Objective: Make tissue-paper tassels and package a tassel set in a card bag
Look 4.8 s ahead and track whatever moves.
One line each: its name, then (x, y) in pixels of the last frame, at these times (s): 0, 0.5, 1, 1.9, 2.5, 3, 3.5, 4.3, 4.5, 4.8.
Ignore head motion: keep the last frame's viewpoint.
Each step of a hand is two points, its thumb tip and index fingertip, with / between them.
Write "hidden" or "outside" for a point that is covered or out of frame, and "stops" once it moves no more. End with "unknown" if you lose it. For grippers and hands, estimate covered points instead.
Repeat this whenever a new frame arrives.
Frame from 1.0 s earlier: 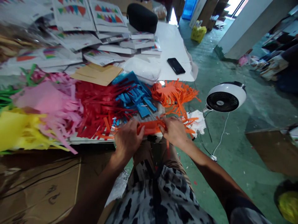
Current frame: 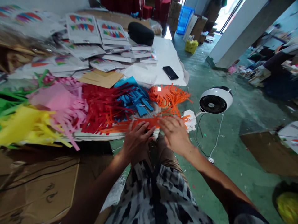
orange fringed tissue sheet (tassel): (152, 123) (142, 125) (154, 121) (148, 124) (148, 124) (150, 124) (149, 124) stops
left hand: (153, 137)/(157, 127) (128, 130)/(127, 131) (150, 128)/(153, 126) (139, 123)/(136, 126) (140, 122)/(135, 125) (144, 130)/(151, 127) (145, 126)/(145, 127) (139, 121)/(137, 124) stops
right hand: (166, 133)/(159, 122) (160, 130)/(158, 131) (157, 129)/(156, 128) (158, 124)/(159, 124) (157, 123)/(159, 124) (156, 128)/(152, 126) (155, 128)/(153, 126) (157, 121)/(158, 121) stops

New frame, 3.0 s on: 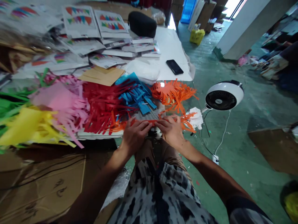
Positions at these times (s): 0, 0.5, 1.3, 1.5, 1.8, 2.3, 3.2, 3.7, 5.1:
orange fringed tissue sheet (tassel): (153, 123) (152, 123) (151, 122) (150, 122) (151, 122) (152, 121) (151, 121) (150, 121) (150, 137)
left hand: (147, 129)/(154, 126) (148, 126)/(148, 126) (142, 120)/(139, 123) (142, 120)/(139, 123) (142, 121)/(140, 121) (140, 126)/(147, 125) (148, 121)/(146, 121) (143, 120)/(145, 116) (146, 136)/(150, 135)
right hand: (160, 127)/(155, 125) (159, 127)/(156, 125) (161, 120)/(162, 120) (160, 120)/(161, 120) (160, 119)/(162, 118) (161, 125)/(156, 124) (157, 118)/(158, 119) (159, 116)/(159, 116) (157, 134)/(153, 137)

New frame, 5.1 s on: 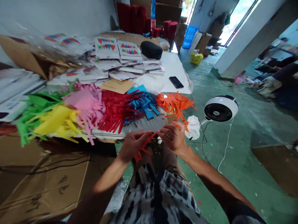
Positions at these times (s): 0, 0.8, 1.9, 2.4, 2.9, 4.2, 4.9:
orange fringed tissue sheet (tassel): (154, 135) (159, 134) (146, 123) (147, 123) (145, 123) (150, 142) (152, 144)
left hand: (151, 133)/(154, 134) (160, 123)/(159, 124) (151, 107)/(150, 110) (151, 108)/(150, 109) (144, 105)/(145, 106) (161, 129)/(162, 130) (163, 133)/(165, 132)
right hand: (160, 134)/(156, 135) (158, 118)/(159, 121) (150, 104)/(150, 107) (154, 89)/(153, 89) (153, 88)/(152, 90) (168, 128)/(168, 131) (170, 132)/(170, 135)

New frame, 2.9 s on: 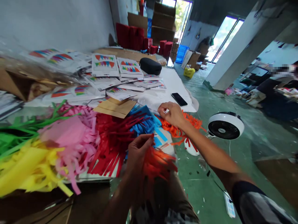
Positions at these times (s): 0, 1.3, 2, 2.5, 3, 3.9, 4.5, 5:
orange fringed tissue sheet (tassel): (156, 163) (166, 195) (166, 195) (167, 209) (171, 203) (171, 192) (196, 119) (190, 125)
left hand: (155, 138)/(153, 137) (186, 184)/(186, 184) (186, 186)/(188, 184) (194, 189)/(186, 185) (195, 186)/(188, 178) (191, 168)/(187, 180) (173, 161)/(172, 163) (164, 152)/(164, 146)
right hand: (161, 111)/(160, 114) (197, 185)/(199, 190) (199, 187)/(199, 193) (203, 185)/(202, 187) (200, 181)/(202, 185) (195, 162)/(191, 170) (195, 131)/(189, 125) (159, 122)/(154, 119)

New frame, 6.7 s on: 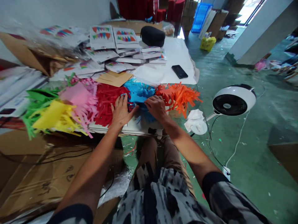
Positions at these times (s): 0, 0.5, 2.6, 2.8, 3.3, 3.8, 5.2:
blue fringed tissue sheet: (141, 94) (141, 95) (140, 97) (138, 95) (135, 92) (134, 85) (131, 99)
left hand: (138, 106)/(126, 94) (138, 106)/(128, 95) (157, 156)/(159, 156) (157, 157)/(159, 159) (125, 94)/(126, 93) (128, 84)/(128, 87) (121, 60)/(123, 70)
right hand: (145, 102)/(145, 104) (146, 102)/(146, 105) (146, 103)/(145, 105) (145, 103)/(145, 106) (143, 93)/(142, 96) (142, 86)/(140, 81) (170, 73)/(162, 51)

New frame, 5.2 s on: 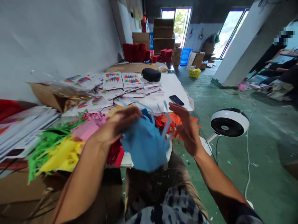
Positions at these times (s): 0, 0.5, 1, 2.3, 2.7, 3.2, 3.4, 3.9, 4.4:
blue fringed tissue sheet: (145, 143) (154, 173) (165, 188) (159, 154) (162, 161) (160, 157) stops
left hand: (139, 116)/(138, 119) (160, 157)/(153, 162) (150, 192)/(158, 188) (161, 167)/(167, 158) (158, 172)/(165, 164) (158, 165)/(160, 163) (155, 158)/(154, 160) (152, 154)/(149, 157) (153, 153)/(153, 149)
right hand: (175, 124)/(167, 108) (186, 134)/(181, 124) (171, 171)/(174, 168) (169, 167)/(164, 156) (176, 169)/(166, 165) (170, 162)/(169, 163) (169, 155)/(169, 155) (168, 153)/(170, 153) (169, 153)/(169, 150)

